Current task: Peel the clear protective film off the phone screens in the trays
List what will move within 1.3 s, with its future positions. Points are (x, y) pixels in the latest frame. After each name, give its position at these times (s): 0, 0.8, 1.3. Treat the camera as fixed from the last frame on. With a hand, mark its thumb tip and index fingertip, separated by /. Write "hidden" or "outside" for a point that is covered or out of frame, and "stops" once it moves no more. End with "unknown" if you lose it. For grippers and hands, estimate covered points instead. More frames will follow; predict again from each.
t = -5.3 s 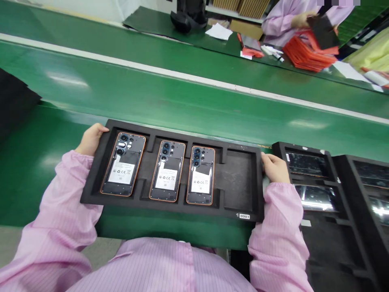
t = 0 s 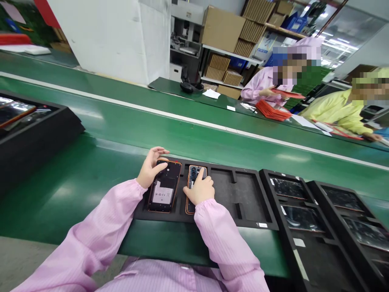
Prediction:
three orange-edged phones: (180, 187) (200, 196) (214, 202)
left hand: (167, 163)/(165, 151) (204, 165)/(207, 170) (203, 172)/(206, 173)
right hand: (187, 188)/(204, 169) (197, 187)/(197, 172) (214, 184)/(205, 185)

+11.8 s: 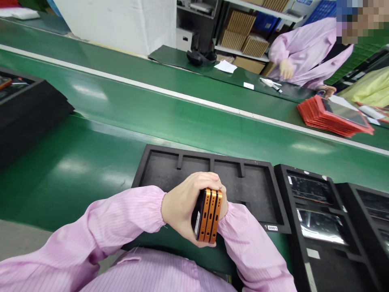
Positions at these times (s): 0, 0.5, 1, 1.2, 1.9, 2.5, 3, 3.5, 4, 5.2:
three orange-edged phones: (207, 215) (200, 200) (206, 188) (208, 192) (194, 175) (198, 187) (199, 185) (200, 186) (198, 189) (196, 191)
left hand: (212, 257)/(223, 188) (196, 253)/(211, 178) (204, 175)/(212, 167) (209, 184)/(211, 167) (206, 187)/(204, 164) (204, 175)/(202, 156) (204, 170)/(202, 160) (205, 177)/(199, 163) (204, 189)/(198, 150) (196, 189)/(200, 152)

